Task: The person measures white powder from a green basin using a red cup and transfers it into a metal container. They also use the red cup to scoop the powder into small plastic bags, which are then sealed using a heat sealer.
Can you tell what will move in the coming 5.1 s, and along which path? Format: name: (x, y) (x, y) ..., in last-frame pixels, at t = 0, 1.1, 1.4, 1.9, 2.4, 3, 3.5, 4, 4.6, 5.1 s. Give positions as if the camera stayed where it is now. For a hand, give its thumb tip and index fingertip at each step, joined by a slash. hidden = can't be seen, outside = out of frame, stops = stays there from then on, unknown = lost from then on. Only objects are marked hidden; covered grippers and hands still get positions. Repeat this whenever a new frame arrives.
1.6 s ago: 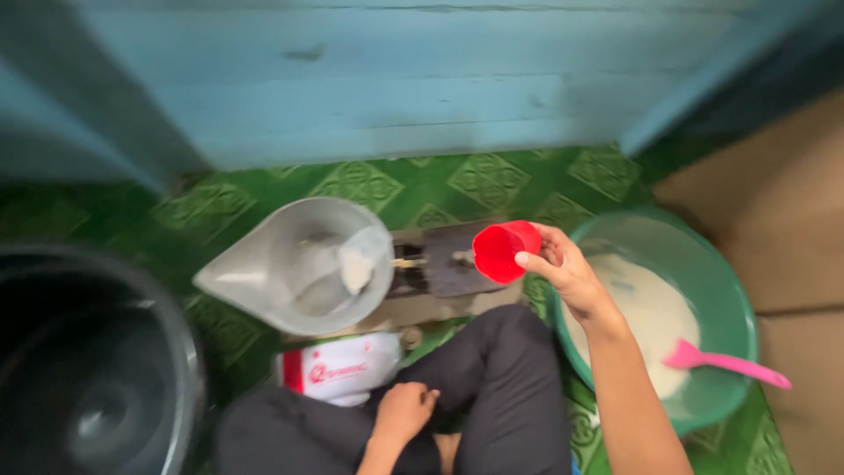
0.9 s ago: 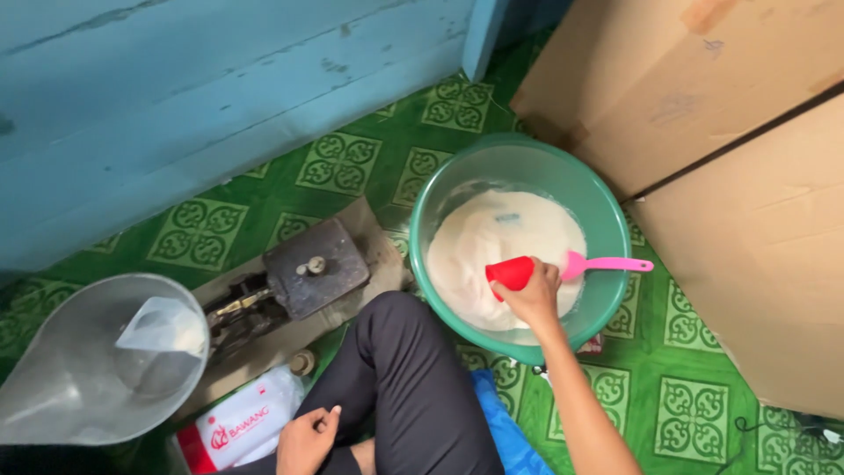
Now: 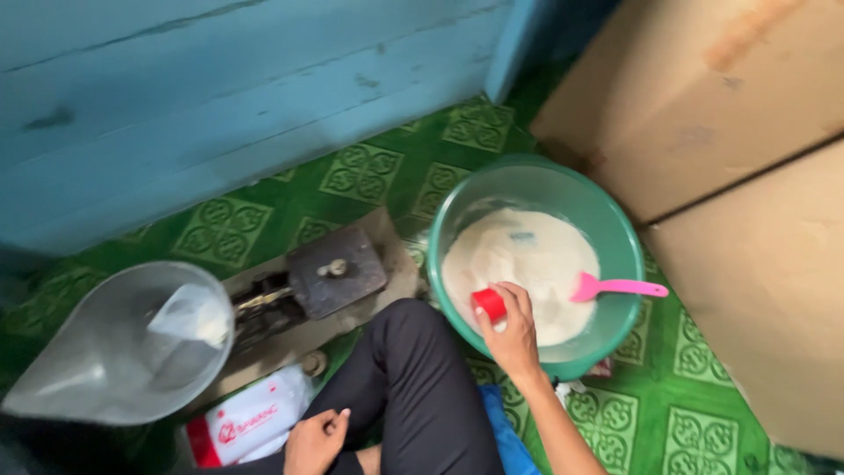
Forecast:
small clear plastic bag of white powder: (194, 317) (190, 320) (129, 348) (138, 461) outside outside outside outside (105, 375) (176, 323)
left hand: (345, 414)/(331, 437) (345, 410)/(333, 435) (317, 423)/(322, 440) outside/(178, 444) outside outside outside outside/(181, 452) (90, 402)/(35, 381) (155, 344)/(134, 318)
right hand: (483, 310)/(491, 286) (187, 307)/(183, 308) (117, 341)/(111, 340) outside outside outside outside outside (105, 340)/(95, 341) (179, 304)/(173, 300)

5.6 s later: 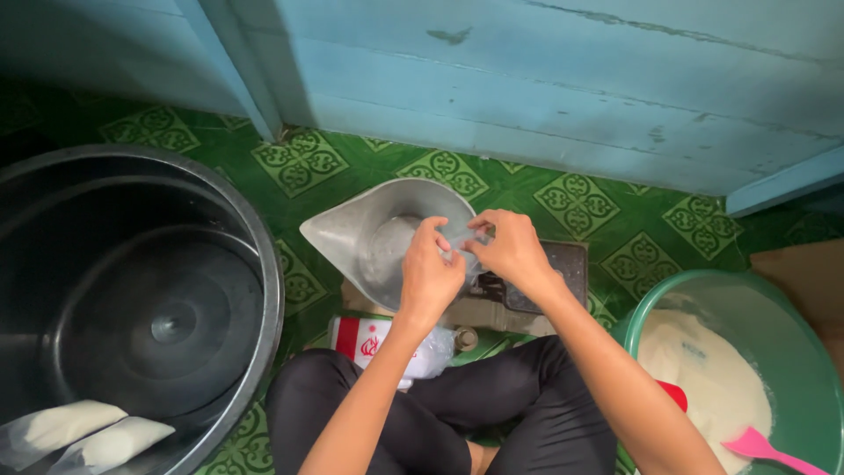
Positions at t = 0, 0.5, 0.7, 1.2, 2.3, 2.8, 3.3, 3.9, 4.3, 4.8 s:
red plastic cup: (673, 397) (673, 397) (673, 397) (673, 397) (673, 397) (673, 397) (673, 397) (674, 389) (698, 364) (688, 373)
left hand: (451, 256)/(445, 225) (456, 260)/(448, 225) (461, 257)/(450, 222) (452, 236)/(458, 217) (481, 265)/(463, 212) (564, 408)/(560, 375) outside/(602, 460) outside/(592, 453) stops
right hand: (469, 247)/(471, 230) (475, 245)/(471, 231) (477, 241)/(475, 227) (482, 257)/(484, 228) (488, 262)/(497, 213) (563, 311)/(577, 277) (656, 373)/(677, 349) (646, 390)/(696, 376) (674, 382)/(717, 350) (662, 376)/(696, 365)

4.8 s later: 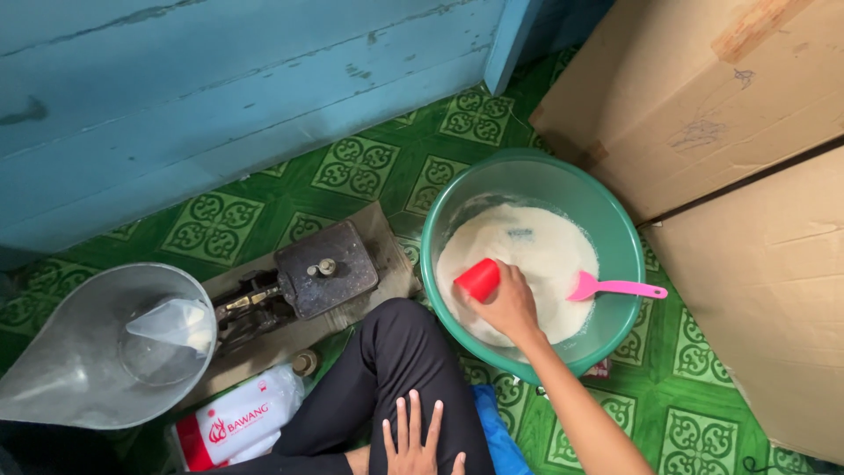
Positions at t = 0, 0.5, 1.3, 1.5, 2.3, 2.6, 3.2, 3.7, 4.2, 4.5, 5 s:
red plastic cup: (479, 280) (498, 287) (466, 279) (415, 276) (134, 312) (105, 313) (161, 295) (180, 291) (151, 295) (110, 307) (94, 315)
left hand: (466, 447)/(439, 401) (466, 446)/(439, 399) (359, 438)/(320, 400) (356, 445)/(318, 405) (360, 427)/(325, 392) (358, 425)/(322, 392) (356, 432)/(326, 396) (129, 363)/(116, 349) (165, 357)/(152, 357) (162, 359)/(156, 363) (157, 363)/(160, 357)
right hand: (462, 296)/(492, 263) (496, 291)/(516, 275) (476, 279)/(486, 257) (425, 274)/(437, 245) (141, 313)/(170, 241) (129, 328)/(133, 247) (159, 287)/(201, 240) (181, 281)/(216, 241) (164, 305)/(187, 236) (138, 330)/(137, 248) (136, 343)/(112, 258)

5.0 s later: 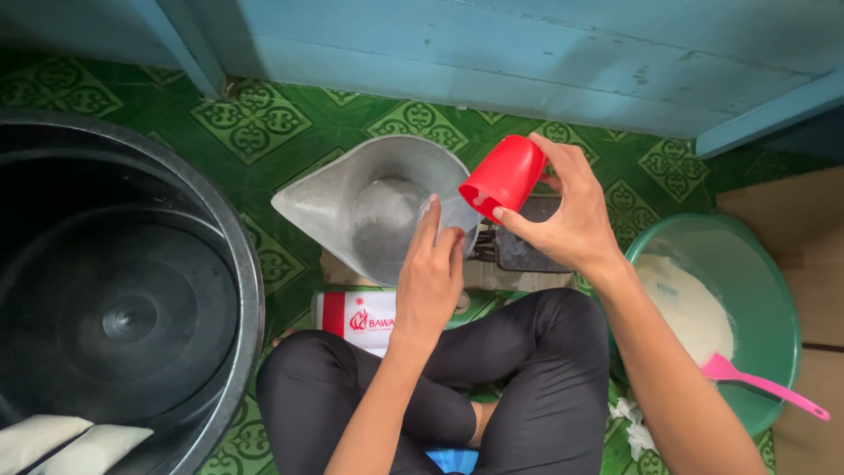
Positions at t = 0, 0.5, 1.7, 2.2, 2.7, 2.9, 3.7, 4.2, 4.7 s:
right hand: (493, 218)/(533, 134) (488, 222)/(522, 133) (485, 222)/(527, 139) (482, 221)/(525, 140) (479, 223)/(523, 140) (504, 204)/(545, 144) (475, 228)/(517, 144) (474, 230)/(517, 145) (506, 205)/(548, 146)

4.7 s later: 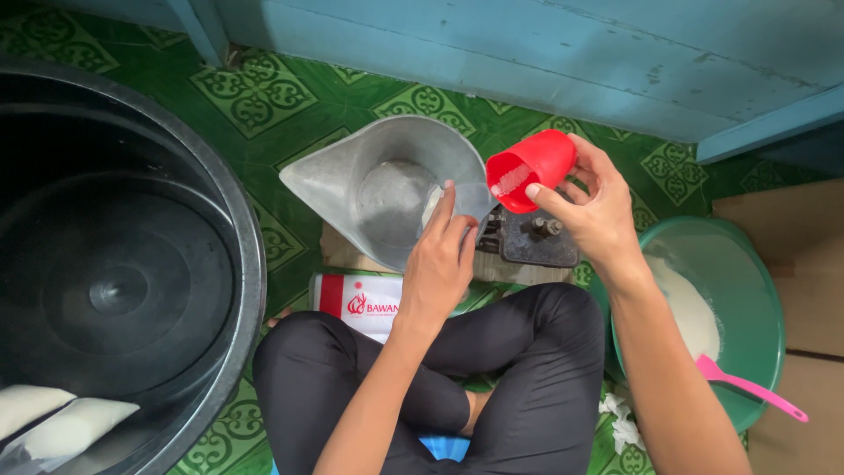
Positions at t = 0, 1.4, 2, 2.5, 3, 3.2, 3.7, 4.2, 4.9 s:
red plastic cup: (530, 169) (525, 168) (515, 170) (528, 167) (497, 178) (504, 175) (534, 192) (636, 278) (689, 341)
left hand: (474, 230)/(472, 228) (474, 230)/(471, 228) (473, 228)/(471, 227) (472, 229)/(470, 228) (468, 234)/(468, 229) (471, 231)/(469, 224) (473, 231)/(473, 217) (556, 360)/(555, 331) (541, 456)/(526, 387)
right hand: (522, 194)/(568, 137) (506, 209)/(569, 131) (498, 209)/(555, 137) (513, 206)/(576, 133) (483, 222)/(536, 144) (487, 220)/(543, 138) (544, 206)/(569, 160) (668, 292)/(654, 257) (674, 341)/(716, 342)

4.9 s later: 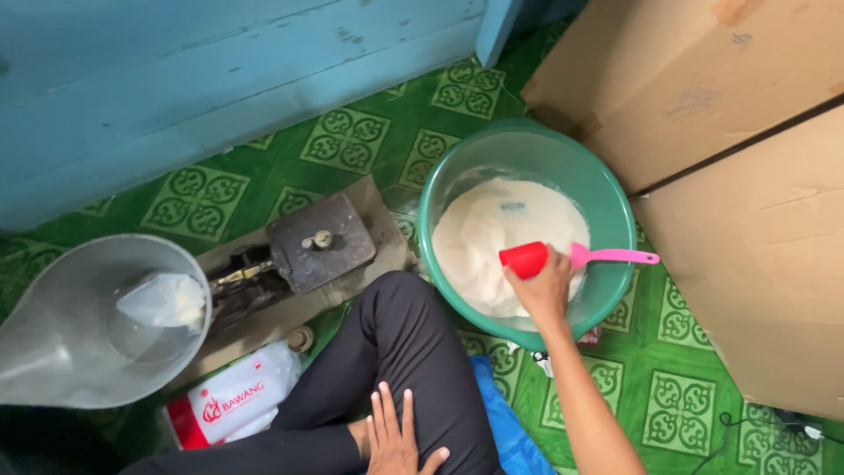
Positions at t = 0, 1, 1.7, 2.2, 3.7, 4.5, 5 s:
red plastic cup: (524, 260) (486, 277) (462, 305) (462, 305) (462, 305) (462, 305) hidden
small clear plastic bag of white powder: (167, 301) (167, 301) (167, 301) (159, 315) (143, 467) outside outside
left hand: (452, 445)/(407, 392) (400, 455)/(344, 412) outside outside (140, 438)/(195, 434) (104, 456)/(168, 454) (117, 454)/(179, 474)
right hand: (507, 269)/(548, 245) (478, 265)/(491, 243) (200, 322)/(183, 305) (169, 295)/(167, 292) outside outside outside

